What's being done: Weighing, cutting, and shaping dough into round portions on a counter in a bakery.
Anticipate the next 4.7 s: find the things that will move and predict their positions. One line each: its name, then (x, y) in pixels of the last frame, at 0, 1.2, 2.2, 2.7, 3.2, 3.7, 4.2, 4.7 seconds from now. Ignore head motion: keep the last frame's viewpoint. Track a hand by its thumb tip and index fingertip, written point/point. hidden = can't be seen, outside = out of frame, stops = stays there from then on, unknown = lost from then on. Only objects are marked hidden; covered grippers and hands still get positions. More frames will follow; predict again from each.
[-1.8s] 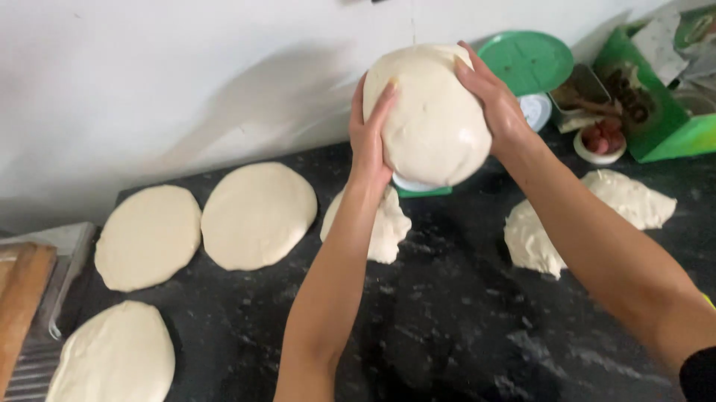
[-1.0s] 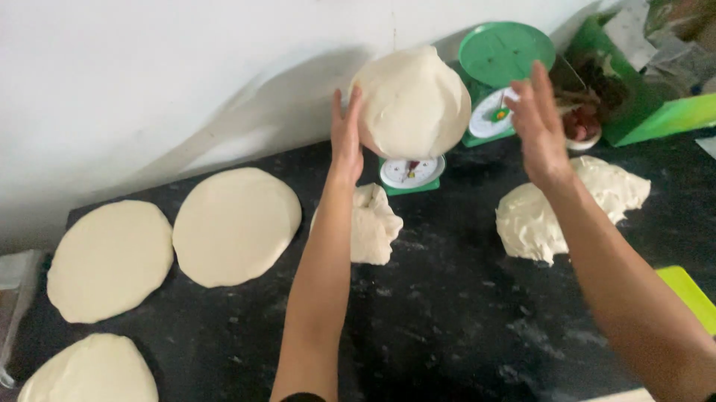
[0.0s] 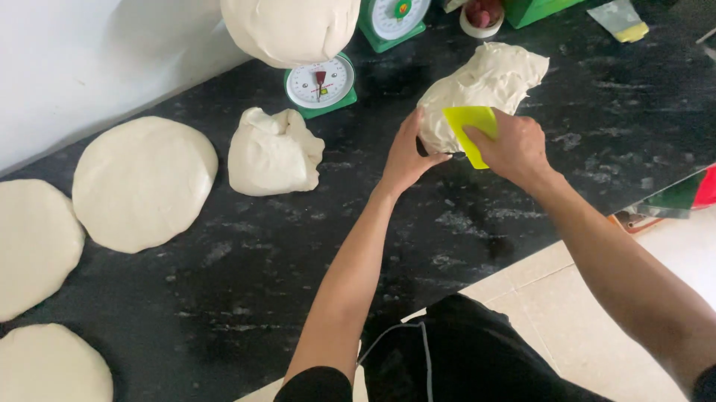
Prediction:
large smooth dough round: (291, 27) (291, 27) (291, 27) (291, 27) outside outside (358, 56) (340, 222)
lime green dough scraper: (472, 134) (475, 187) (478, 178) (438, 190) (423, 178) stops
small dough piece: hidden outside (334, 113) (352, 164) (343, 205) (343, 205) (343, 205) hidden
left hand: (448, 156)/(416, 107) outside outside (378, 183)/(340, 142) (230, 9)/(236, 8) outside (325, 38)/(269, 16) (287, 194)/(269, 189)
right hand: (467, 130)/(487, 124) (467, 175)/(469, 177) (471, 169)/(476, 166) (427, 178)/(431, 171) outside outside (406, 10)/(383, 5) (326, 179)/(345, 155)

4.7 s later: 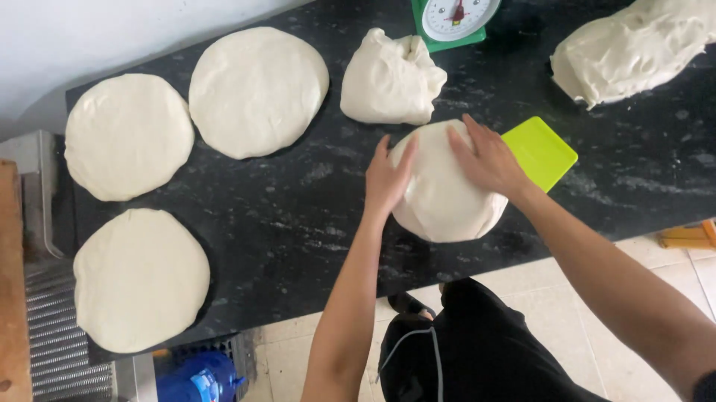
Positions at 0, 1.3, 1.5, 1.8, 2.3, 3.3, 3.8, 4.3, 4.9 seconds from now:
large smooth dough round: (445, 182) (347, 205) (296, 237) (284, 222) (221, 222) (238, 211) (273, 229) (255, 220) (253, 260)
left hand: (417, 143)/(385, 136) (317, 200)/(326, 190) (274, 219)/(270, 218) (245, 215)/(218, 196) (241, 193)/(230, 161) (223, 187)/(199, 175) (306, 168)/(288, 131) (328, 200)/(295, 156) (301, 267)/(267, 230)
right hand: (456, 134)/(473, 113) (383, 130)/(375, 134) (320, 164)/(323, 178) (329, 144)/(342, 156) (258, 205)/(246, 156) (242, 185)/(225, 155) (316, 157)/(290, 134) (306, 203)/(293, 156) (297, 236)/(293, 194)

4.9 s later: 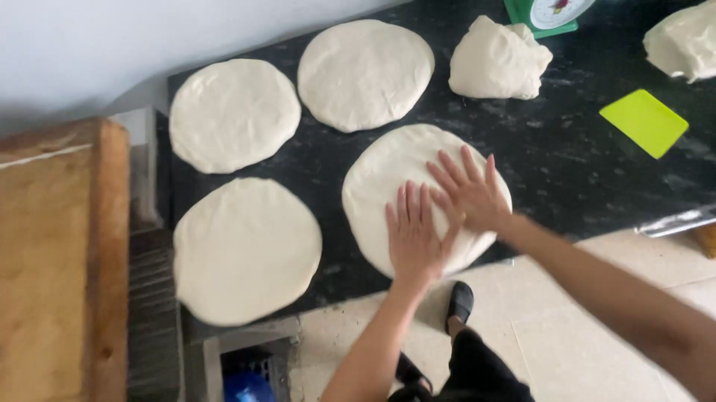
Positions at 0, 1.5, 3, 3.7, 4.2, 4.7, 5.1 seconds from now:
large smooth dough round: (425, 201) (427, 197) (409, 182) (427, 178) (433, 178) (429, 182) (428, 197)
left hand: (458, 217)/(419, 182) (377, 177)/(340, 169) (451, 144)/(414, 122) (457, 202)/(428, 176) (421, 216)/(396, 191) (378, 168)/(362, 145) (396, 156)/(381, 132)
right hand: (432, 198)/(428, 156) (369, 192)/(345, 160) (420, 147)/(411, 111) (439, 181)/(432, 149) (426, 215)/(430, 179) (378, 200)/(375, 165) (389, 197)/(392, 160)

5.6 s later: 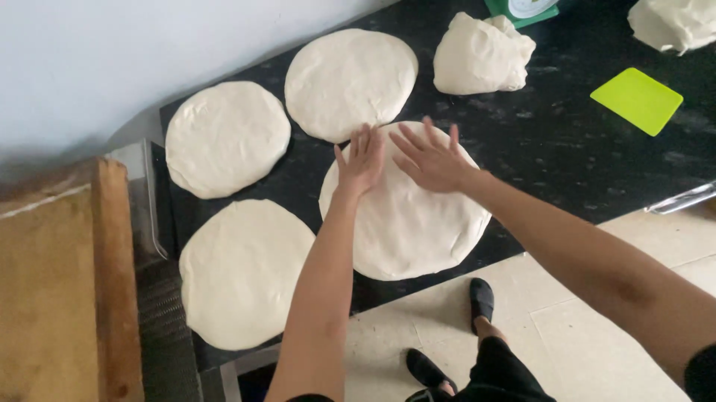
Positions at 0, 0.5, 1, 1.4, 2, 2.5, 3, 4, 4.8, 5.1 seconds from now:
large smooth dough round: (405, 201) (392, 212) (379, 199) stops
rough wrinkled dough mass: (675, 22) (675, 22) (675, 22) (675, 22) outside outside outside outside (681, 48) (656, 53)
lime green dough scraper: (638, 100) (638, 100) (672, 90) (707, 95) outside outside outside (664, 10) (667, 39) (624, 25)
left hand: (390, 150)/(378, 127) (421, 235)/(405, 202) (519, 219)/(492, 194) (683, 46)/(626, 28) outside outside outside outside/(713, 8) (642, 13)/(594, 43) (610, 27)/(586, 58)
right hand: (400, 170)/(396, 139) (439, 200)/(437, 169) (616, 129)/(654, 82) (675, 102)/(670, 98) outside (710, 23)/(697, 21) outside (676, 29)/(674, 32) (662, 44)/(656, 45) (621, 36)/(612, 39)

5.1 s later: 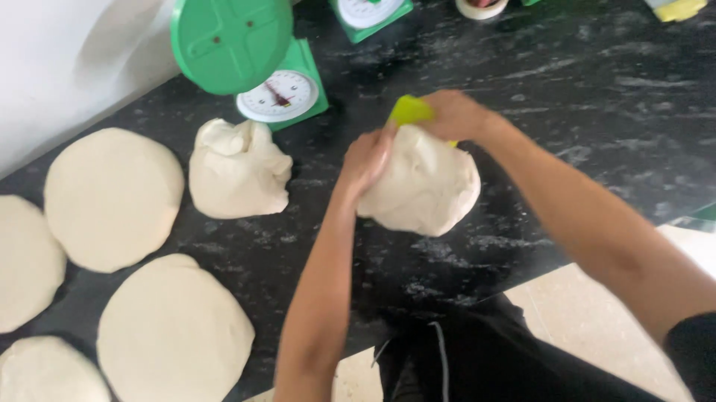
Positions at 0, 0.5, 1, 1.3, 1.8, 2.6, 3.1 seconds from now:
rough wrinkled dough mass: (418, 182) (411, 169) (412, 182) (428, 199) (413, 220) (410, 220) (440, 195)
lime green dough scraper: (414, 114) (555, 215) (440, 119) (532, 172) (460, 141) (547, 156) (547, 156)
left hand: (388, 128)/(388, 143) (347, 161)/(337, 154) (344, 176)/(373, 159) (363, 155)/(357, 147) (357, 201)/(363, 192) (347, 203)/(349, 191) (404, 185)/(398, 169)
right hand: (417, 123)/(420, 114) (555, 199)/(562, 201) (435, 133)/(437, 121) (531, 160)/(536, 162) (466, 146)/(462, 141) (543, 149)/(576, 120) (462, 178)/(467, 129)

